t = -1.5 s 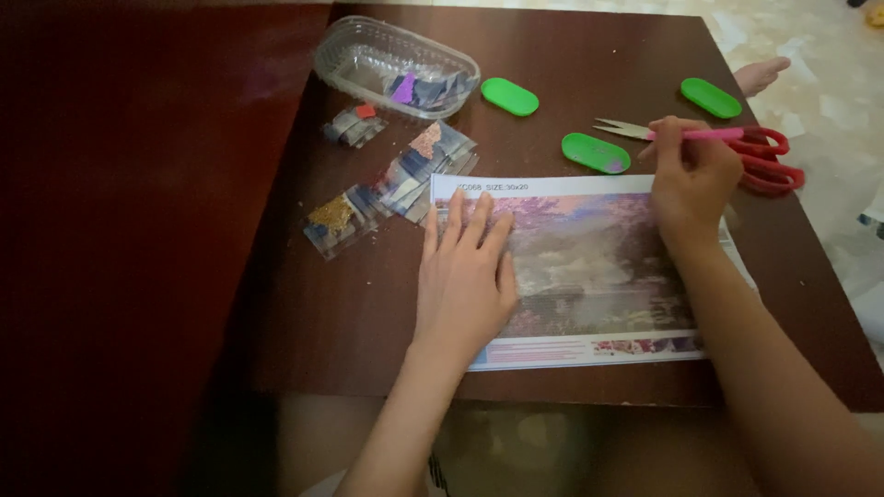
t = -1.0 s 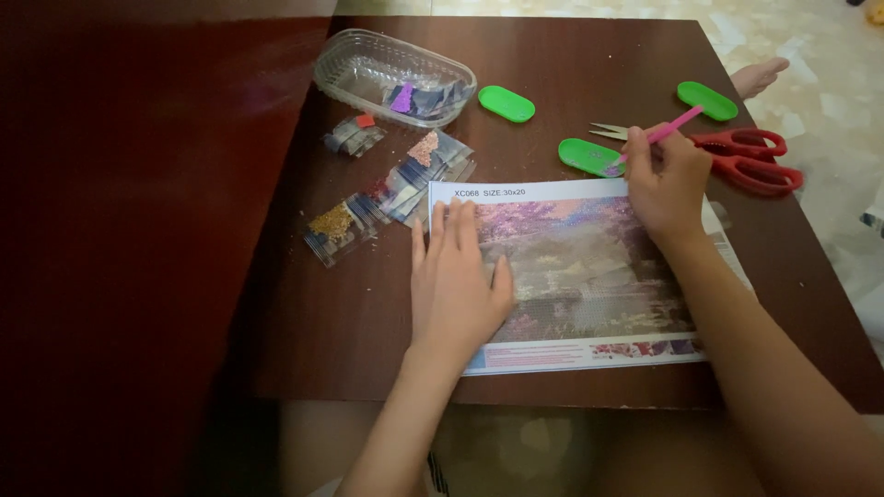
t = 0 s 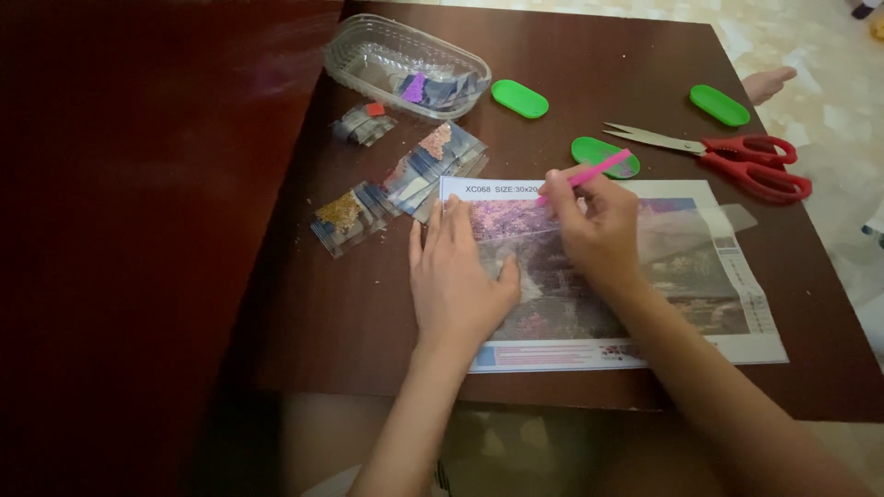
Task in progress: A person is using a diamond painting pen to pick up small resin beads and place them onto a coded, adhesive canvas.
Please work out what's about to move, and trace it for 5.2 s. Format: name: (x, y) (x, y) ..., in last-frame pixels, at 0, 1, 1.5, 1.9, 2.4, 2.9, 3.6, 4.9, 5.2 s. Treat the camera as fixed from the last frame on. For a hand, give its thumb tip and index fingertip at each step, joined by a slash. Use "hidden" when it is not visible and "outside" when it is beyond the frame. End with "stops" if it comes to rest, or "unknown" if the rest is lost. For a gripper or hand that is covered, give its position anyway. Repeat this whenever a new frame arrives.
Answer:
pink diamond painting pen: (586, 175) (551, 193) (648, 153) (675, 131) (673, 131) (675, 131) (576, 175) (679, 133) (669, 136)
left hand: (507, 262)/(466, 208) (508, 262)/(490, 224) (509, 262)/(494, 220) (506, 268)/(509, 223) (506, 265)/(485, 197) (506, 264)/(481, 198) (504, 261)/(505, 218) (510, 269)/(515, 211) (508, 266)/(517, 223)
right hand: (550, 174)/(540, 195) (521, 196)/(522, 206) (619, 146)/(603, 172) (654, 126)/(645, 146) (650, 126)/(644, 144) (654, 124)/(646, 143) (546, 173)/(540, 197) (657, 122)/(643, 144) (651, 126)/(634, 152)

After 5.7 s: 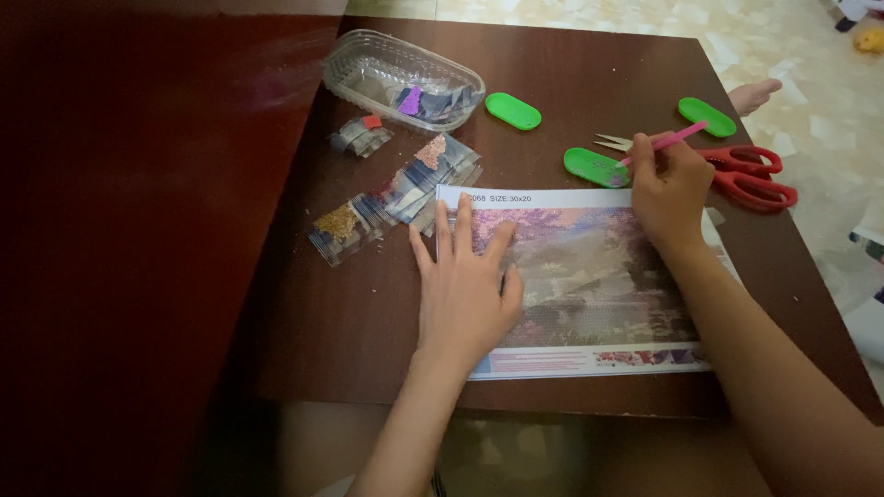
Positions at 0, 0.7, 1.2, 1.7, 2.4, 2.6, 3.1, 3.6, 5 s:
pink diamond painting pen: (662, 142) (668, 143) (588, 188) (571, 193) (567, 194) (580, 189) (666, 138) (664, 140) (565, 190)
left hand: (508, 273)/(513, 227) (510, 272)/(484, 223) (508, 270)/(499, 227) (508, 271)/(508, 235) stops
right hand: (643, 133)/(631, 149) (649, 133)/(634, 150) (556, 183)/(548, 208) (540, 195)/(537, 213) (538, 197)/(533, 211) (550, 191)/(544, 208) (643, 133)/(634, 154) (642, 138)/(635, 156) (535, 192)/(533, 213)

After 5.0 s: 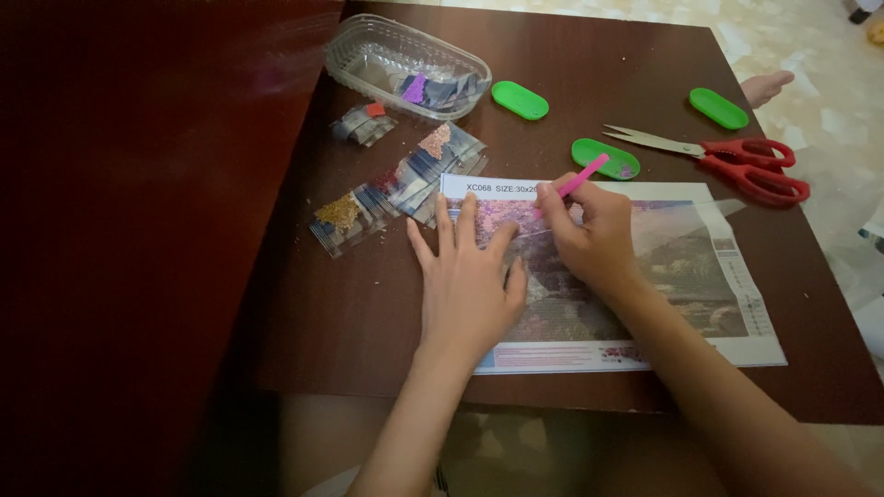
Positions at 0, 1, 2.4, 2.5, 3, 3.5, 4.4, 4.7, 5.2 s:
pink diamond painting pen: (572, 184) (589, 177) (587, 241) (592, 240) (619, 233) (576, 235) (571, 240) stops
left hand: (515, 265)/(513, 231) (515, 268)/(524, 233) (525, 275)/(498, 222) (522, 276)/(496, 230) (547, 298)/(537, 239) (493, 251)/(511, 229) (515, 292)/(525, 241) (513, 295)/(528, 236) (492, 252)/(502, 227)
right hand: (542, 186)/(539, 207) (558, 173)/(549, 196) (559, 225)/(554, 227) (563, 230)/(561, 230) (602, 217)/(584, 212) (515, 279)/(544, 209) (532, 280)/(539, 224) (525, 280)/(536, 227) (511, 278)/(538, 223)

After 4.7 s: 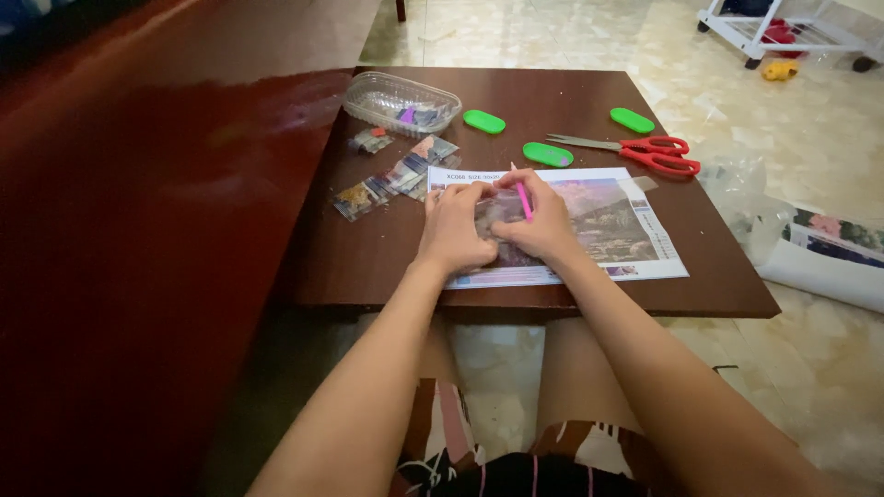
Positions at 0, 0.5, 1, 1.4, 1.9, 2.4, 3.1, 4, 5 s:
pink diamond painting pen: (522, 195) (523, 193) (562, 227) (542, 197) (510, 209) (576, 199) (576, 194) (587, 195) (597, 193)
left hand: (487, 245)/(495, 198) (469, 213)/(475, 193) (438, 212)/(449, 206) (501, 252)/(509, 238) (503, 236)/(487, 200) (510, 225)/(482, 202) (510, 230)/(471, 200) (492, 226)/(469, 198) (458, 223)/(448, 189)
right hand: (494, 228)/(499, 186) (483, 225)/(499, 182) (544, 215)/(544, 224) (532, 201)/(525, 186) (501, 214)/(492, 197) (557, 205)/(561, 185) (560, 204)/(565, 183) (565, 198)/(572, 181) (574, 194)/(585, 182)

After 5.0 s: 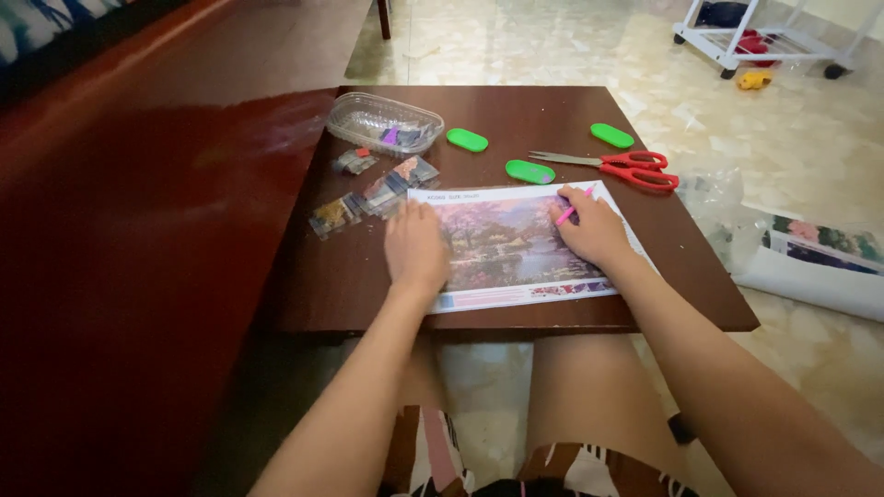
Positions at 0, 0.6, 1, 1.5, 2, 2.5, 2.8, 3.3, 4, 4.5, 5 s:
pink diamond painting pen: (573, 207) (572, 208) (574, 207) (574, 207) (575, 208) (575, 209) (573, 207) (571, 208) (571, 209) (571, 209) (549, 198)
left hand: (437, 242)/(426, 208) (478, 234)/(455, 208) (477, 234)/(450, 207) (479, 234)/(449, 203) (484, 235)/(442, 206) (483, 237)/(448, 208) stops
right hand: (551, 209)/(561, 196) (551, 210)/(561, 196) (551, 211)/(562, 197) (553, 209)/(563, 196) (552, 212)/(562, 199) (551, 211)/(561, 198) (549, 212)/(559, 198) (553, 213)/(551, 193) (553, 213)/(549, 193) (553, 213)/(546, 198) (530, 206)/(529, 182)

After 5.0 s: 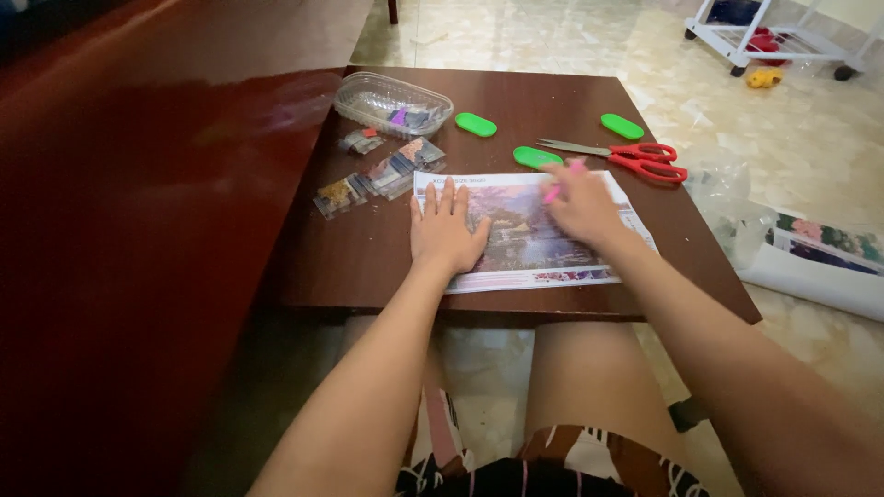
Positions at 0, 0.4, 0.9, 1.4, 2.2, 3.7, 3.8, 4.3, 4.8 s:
pink diamond painting pen: (561, 184) (489, 213) (530, 204) (543, 202) (541, 203) (543, 189) (538, 188) (539, 186) (547, 183)
left hand: (487, 219)/(461, 192) (481, 224)/(461, 193) (486, 220)/(461, 192) (488, 219)/(462, 191) (488, 219)/(461, 192) (487, 207)/(458, 176) (483, 200)/(450, 167) (465, 177)/(458, 149) (466, 180)/(460, 166)
right hand: (541, 191)/(540, 167) (468, 203)/(463, 192) (510, 199)/(511, 185) (529, 206)/(528, 185) (524, 205)/(524, 187) (527, 197)/(530, 172) (524, 199)/(526, 173) (520, 193)/(522, 170) (523, 189)/(525, 168)

